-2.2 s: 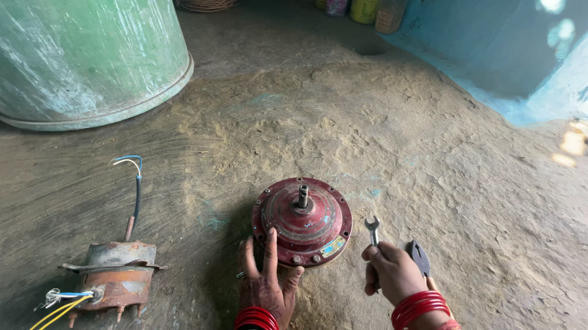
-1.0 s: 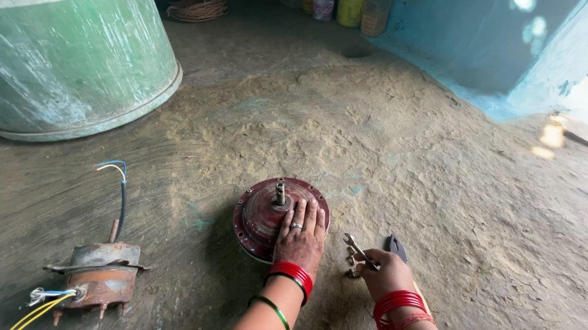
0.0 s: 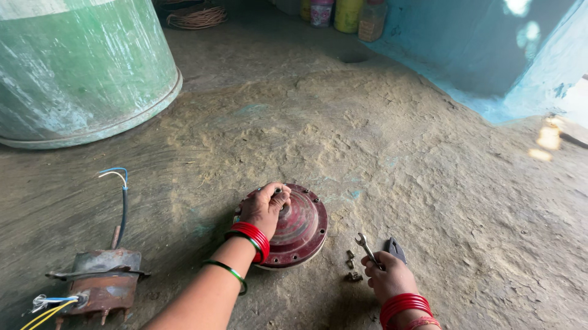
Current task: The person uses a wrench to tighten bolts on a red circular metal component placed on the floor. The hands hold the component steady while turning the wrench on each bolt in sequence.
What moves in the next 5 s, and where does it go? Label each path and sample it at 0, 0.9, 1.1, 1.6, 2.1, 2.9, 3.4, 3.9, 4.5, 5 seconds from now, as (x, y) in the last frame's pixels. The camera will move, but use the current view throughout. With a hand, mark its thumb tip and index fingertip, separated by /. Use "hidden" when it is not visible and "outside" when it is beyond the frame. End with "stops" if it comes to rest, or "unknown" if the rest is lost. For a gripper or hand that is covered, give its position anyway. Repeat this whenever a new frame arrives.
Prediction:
red circular motor housing: (281, 225) (281, 270) stops
steel open-end wrench: (374, 258) (364, 271) (360, 271) (358, 274) (340, 318) stops
small metal bolt: (350, 277) hidden hidden hidden hidden (353, 267) (336, 262) hidden hidden hidden
left hand: (289, 191)/(287, 192) (292, 259)/(277, 236) (286, 270)/(274, 240) (285, 272)/(273, 244) (298, 254)/(273, 235) (302, 256)/(281, 236) (301, 253)/(290, 234) stops
right hand: (367, 262)/(363, 265) (354, 273)/(355, 265) (353, 278)/(352, 262) (347, 279)/(351, 266) (359, 283)/(354, 276) (357, 275)/(354, 265) (342, 271)/(339, 260) (339, 270)/(336, 258) (334, 272)/(335, 262) (326, 282)/(342, 269)

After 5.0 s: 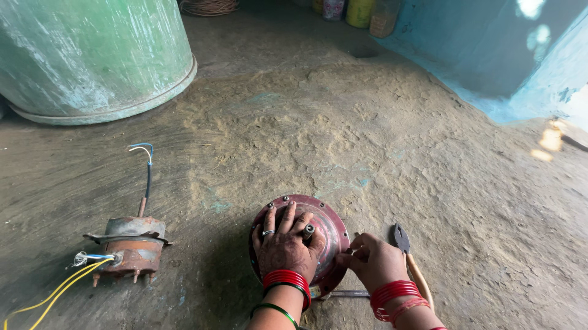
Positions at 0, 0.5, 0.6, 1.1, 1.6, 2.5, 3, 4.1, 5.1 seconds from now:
right hand: (339, 259)/(355, 249) (351, 248)/(348, 242) (351, 250)/(351, 246) (345, 251)/(352, 248) (351, 249)/(356, 238) (354, 255)/(354, 234) (348, 256)/(347, 244) (351, 260)/(349, 238) (345, 256)/(357, 256)

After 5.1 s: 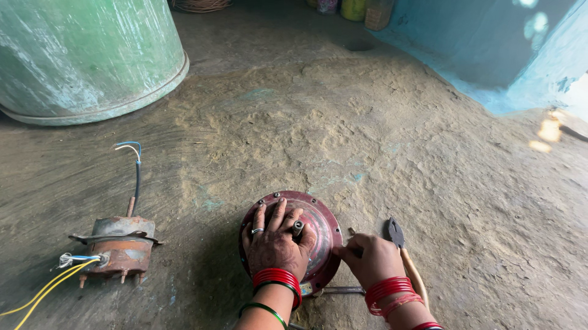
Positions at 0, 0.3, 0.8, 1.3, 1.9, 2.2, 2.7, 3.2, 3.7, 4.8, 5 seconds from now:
steel open-end wrench: (341, 290) (341, 290) (341, 290) (341, 290) (341, 290) (341, 290) (341, 290) (341, 290) (341, 290) (346, 304) (349, 296)
right hand: (337, 252)/(349, 252) (337, 252)/(341, 245) (337, 254)/(349, 249) (341, 251)/(338, 239) (341, 254)/(341, 234) (343, 253)/(348, 244) (340, 252)/(340, 245) (339, 250)/(341, 244) (339, 248)/(344, 246) (354, 308)/(359, 296) (351, 304)/(359, 299)

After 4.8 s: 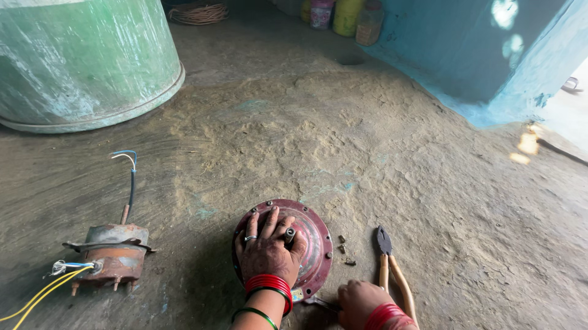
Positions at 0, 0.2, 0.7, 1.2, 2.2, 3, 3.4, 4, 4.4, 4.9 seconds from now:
steel open-end wrench: (336, 308) (339, 301) (362, 278) (346, 280) (364, 245) (358, 278) (358, 275) (357, 249) (339, 240) (348, 281)
right hand: (344, 313)/(350, 301) (342, 310)/(349, 305) (358, 275)/(355, 282) (343, 276)/(337, 288) (352, 248)/(343, 243) (352, 279)/(354, 290) (356, 277)/(356, 288) (349, 253)/(348, 259) (343, 246)/(347, 252) (346, 284)/(351, 297)

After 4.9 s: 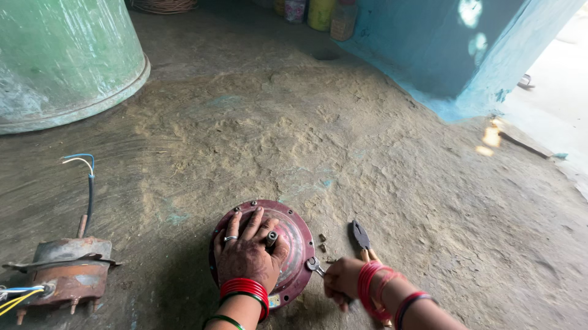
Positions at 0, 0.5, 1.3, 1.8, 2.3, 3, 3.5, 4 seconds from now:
steel open-end wrench: (331, 281) (307, 287) (328, 290) (326, 287) (337, 276) (324, 240) (337, 276) (319, 285)
right hand: (328, 283)/(333, 296) (305, 278)/(298, 295) (327, 286)/(324, 300) (320, 282)/(320, 297) (333, 274)/(328, 283) (325, 250)/(328, 258) (330, 276)/(334, 287) (313, 276)/(312, 299)

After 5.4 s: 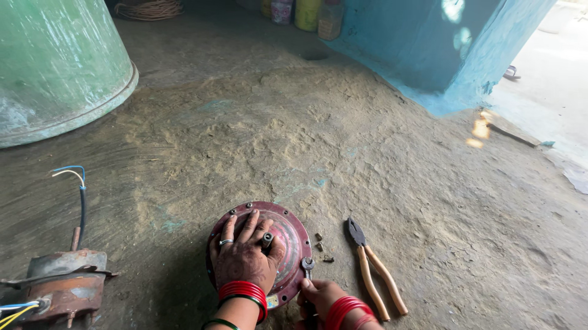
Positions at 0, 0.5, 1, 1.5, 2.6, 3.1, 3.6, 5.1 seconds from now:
steel open-end wrench: (309, 289) (324, 274) (338, 277) (342, 247) (336, 278) (305, 283) (344, 271) (347, 263)
small metal bolt: (308, 262) (308, 253) (308, 282) (307, 266) (309, 264) (309, 257) stops
left hand: (278, 239)/(269, 219) (276, 238)/(264, 217) (282, 248)/(281, 224) (276, 236)/(273, 216) (278, 237)/(271, 218) (278, 237)/(269, 216) (276, 235)/(271, 216) (277, 235)/(266, 216)
right hand: (304, 281)/(302, 300) (315, 267)/(316, 292) (334, 280)/(335, 280) (342, 251)/(336, 250) (330, 279)/(336, 294) (303, 278)/(300, 292) (341, 266)/(344, 281) (338, 254)/(332, 264)

